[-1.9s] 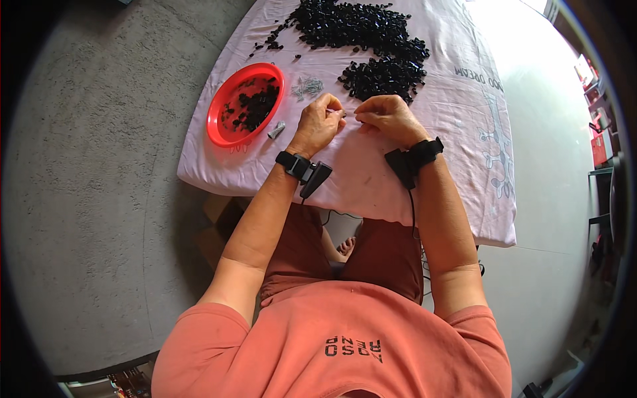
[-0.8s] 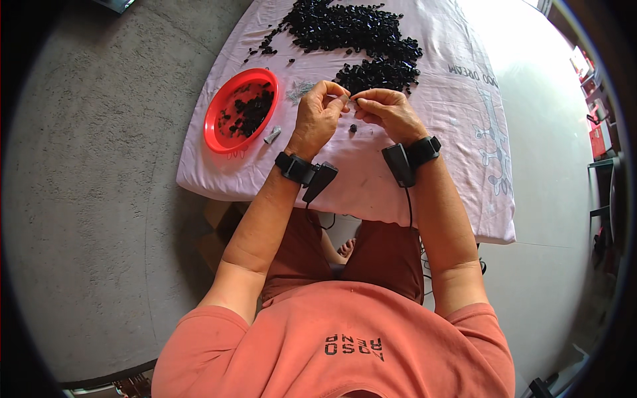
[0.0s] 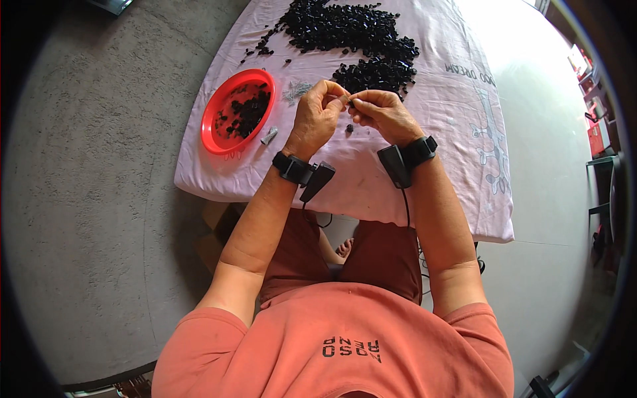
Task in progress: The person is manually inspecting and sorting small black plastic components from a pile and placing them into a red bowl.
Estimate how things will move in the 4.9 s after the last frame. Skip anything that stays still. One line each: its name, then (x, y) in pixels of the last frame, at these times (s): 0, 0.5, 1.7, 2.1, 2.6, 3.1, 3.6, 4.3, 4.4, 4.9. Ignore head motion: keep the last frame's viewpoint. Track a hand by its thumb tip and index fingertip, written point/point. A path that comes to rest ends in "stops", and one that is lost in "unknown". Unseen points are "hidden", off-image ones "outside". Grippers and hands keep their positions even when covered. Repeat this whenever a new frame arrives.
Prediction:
small black plastic piece: (351, 102) (348, 104) (352, 100) (358, 93) (368, 87) (364, 89) (345, 105) (342, 107) stops
small black plastic cap: (349, 128) (349, 128) (349, 128) (349, 128) (349, 128) (348, 126) (332, 110) (338, 106) stops
left hand: (345, 96)/(344, 95) (342, 96)/(339, 95) (345, 99)/(348, 93) (341, 110)/(343, 105) (350, 133)/(348, 124) (348, 128)/(347, 122) (327, 108)/(336, 108) (333, 107)/(337, 101) stops
right hand: (355, 102)/(346, 101) (353, 103)/(345, 102) (357, 99)/(350, 99) (366, 90)/(359, 91) (375, 83)/(369, 82) (370, 86)/(363, 85) (352, 104)/(347, 105) (345, 110)/(342, 112) stops

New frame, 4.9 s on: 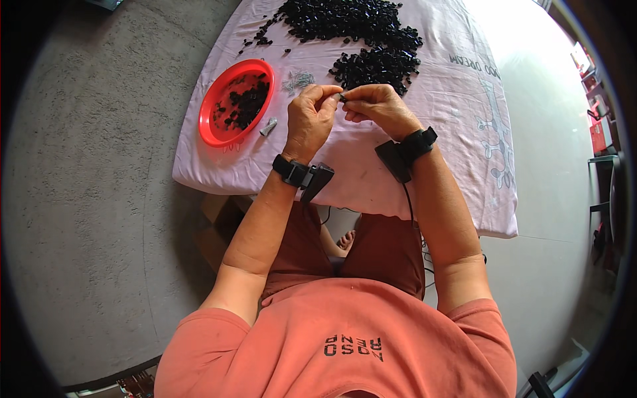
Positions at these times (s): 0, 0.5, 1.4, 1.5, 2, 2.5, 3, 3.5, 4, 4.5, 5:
small black plastic piece: (344, 99) (345, 98) (344, 101) (343, 101) (337, 102) (331, 102) (278, 106) hidden hidden hidden hidden
small black plastic cap: (341, 98) (343, 97) (342, 101) (341, 101) (336, 102) (330, 102) (277, 107) hidden hidden hidden hidden
small black plastic piece: hidden hidden hidden hidden hidden hidden hidden (356, 101) (356, 101) (356, 97) (359, 85)
left hand: (334, 98)/(338, 92) (336, 98)/(340, 93) (346, 109)/(347, 92) (344, 109)/(346, 92) (337, 110)/(341, 95) (336, 109)/(333, 96) (282, 110)/(277, 101) (254, 106)/(248, 96) (350, 100)/(352, 97) (353, 99)/(352, 99) (354, 78)/(356, 81)
right hand: (348, 101)/(341, 99) (347, 101)/(342, 96) (350, 100)/(343, 89) (351, 100)/(342, 89) (342, 108)/(335, 96) (355, 92)/(347, 85) (379, 76)/(372, 73) (380, 75)/(374, 70) (394, 70)/(388, 66) (370, 83)/(366, 81) (364, 85)/(361, 84)

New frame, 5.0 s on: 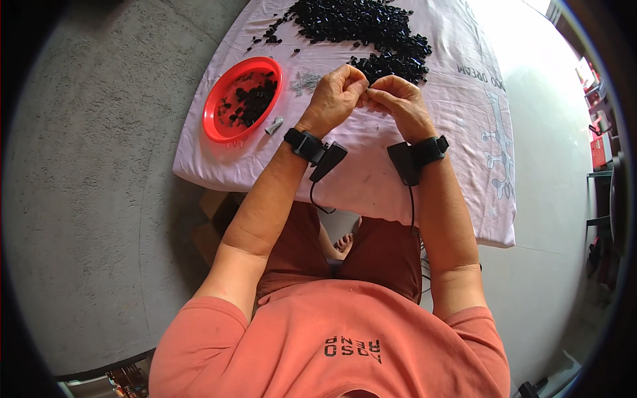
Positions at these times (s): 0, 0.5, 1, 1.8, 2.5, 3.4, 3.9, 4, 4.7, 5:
small black plastic piece: (367, 90) (368, 82) (361, 88) (358, 95) (376, 82) (394, 74) (383, 80) (376, 84) (361, 92) (361, 93)
small black plastic cap: hidden hidden hidden hidden hidden (382, 102) (369, 96) (363, 92) (356, 88) (358, 89)
thin metal pin: hidden hidden (318, 95) (356, 93) (375, 79) (395, 69) (383, 75) hidden hidden hidden
left hand: (362, 82)/(364, 85) (311, 92)/(313, 89) (318, 97)/(316, 94) (351, 89)/(354, 87) (367, 77)/(367, 76) (377, 105)/(379, 102) (365, 94)/(367, 94) (361, 90)/(363, 91) (351, 83)/(354, 81) (355, 84)/(358, 82)
right hand: (373, 89)/(369, 88) (374, 84)/(369, 79) (369, 89)/(363, 85) (363, 95)/(357, 91) (378, 86)/(372, 84) (400, 72)/(394, 70) (387, 78)/(382, 78) (382, 81)/(377, 80) (365, 91)/(361, 93) (365, 91)/(361, 93)

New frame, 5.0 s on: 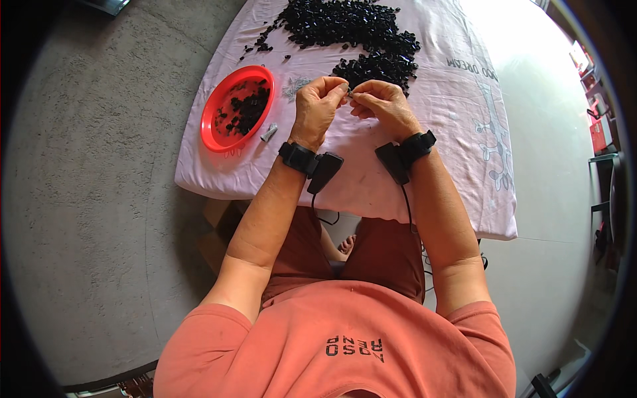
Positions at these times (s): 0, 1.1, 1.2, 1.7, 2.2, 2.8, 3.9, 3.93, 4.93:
left hand: (345, 86)/(347, 83) (344, 87)/(344, 86) (344, 87)/(344, 86) (344, 87)/(346, 86) (345, 90)/(348, 88) (351, 102)/(351, 87) (354, 107)/(354, 92) (355, 106)/(355, 92) (249, 99)/(241, 93)
right hand: (355, 92)/(351, 94) (353, 95)/(349, 93) (353, 95)/(348, 93) (354, 94)/(350, 87) (354, 95)/(351, 87) (358, 96)/(354, 80) (358, 107)/(349, 93) (358, 106)/(350, 93) (388, 69)/(382, 68)

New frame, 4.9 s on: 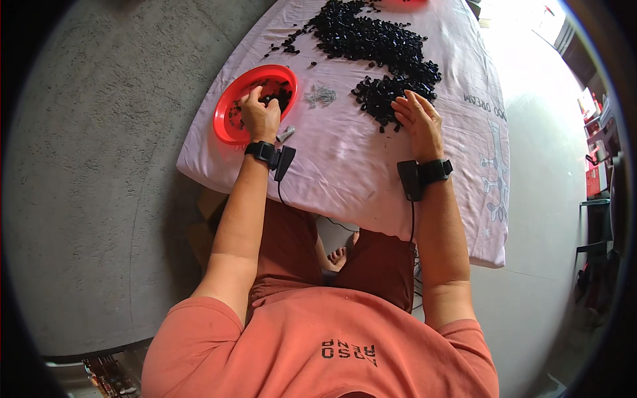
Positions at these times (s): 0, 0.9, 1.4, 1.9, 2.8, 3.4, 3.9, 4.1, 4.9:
small black plastic piece: hidden hidden hidden hidden (404, 128) (386, 102) (378, 105) (379, 107) (405, 99)
left hand: (270, 97)/(264, 89) (376, 122)/(385, 110) (369, 123)/(373, 113) (385, 129)/(389, 120) (395, 126)/(398, 124) (386, 105)/(387, 100) (375, 104)/(381, 100) (375, 106)/(379, 102) (365, 128)/(366, 125)
right hand: (411, 95)/(405, 92) (431, 93)/(425, 87) (447, 95)/(425, 85) (447, 95)/(425, 88) (457, 96)/(436, 86) (458, 96)/(441, 85) (398, 102)/(393, 99) (386, 108)/(382, 105) (410, 99)/(404, 92)

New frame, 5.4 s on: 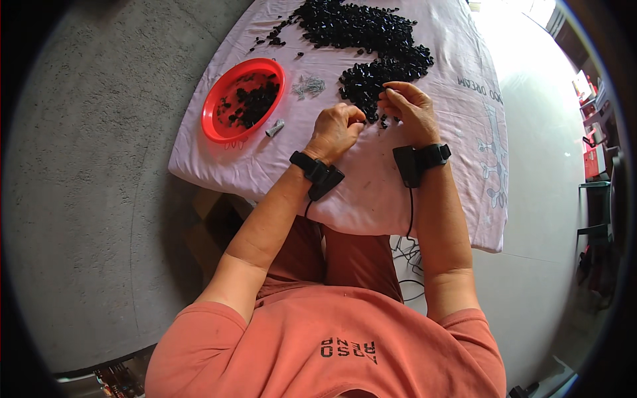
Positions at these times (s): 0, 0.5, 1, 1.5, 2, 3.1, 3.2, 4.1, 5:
small black plastic piece: (385, 92) (369, 104) (352, 115) (353, 117) (352, 118) (349, 116) (351, 115) (355, 107) (353, 107)
left hand: (359, 125)/(361, 121) (349, 121)/(350, 119) (343, 113)/(344, 108) (350, 115)/(351, 112) (316, 98)/(317, 93) (313, 98)/(313, 93) (313, 101)/(314, 98) (318, 100)/(321, 99) (348, 102)/(353, 101)
right hand: (390, 90)/(384, 85) (373, 104)/(367, 99) (357, 121)/(352, 122) (355, 121)/(351, 121) (354, 123)/(354, 121) (355, 123)/(352, 118) (356, 122)/(352, 118) (362, 109)/(358, 110) (358, 112)/(353, 112)

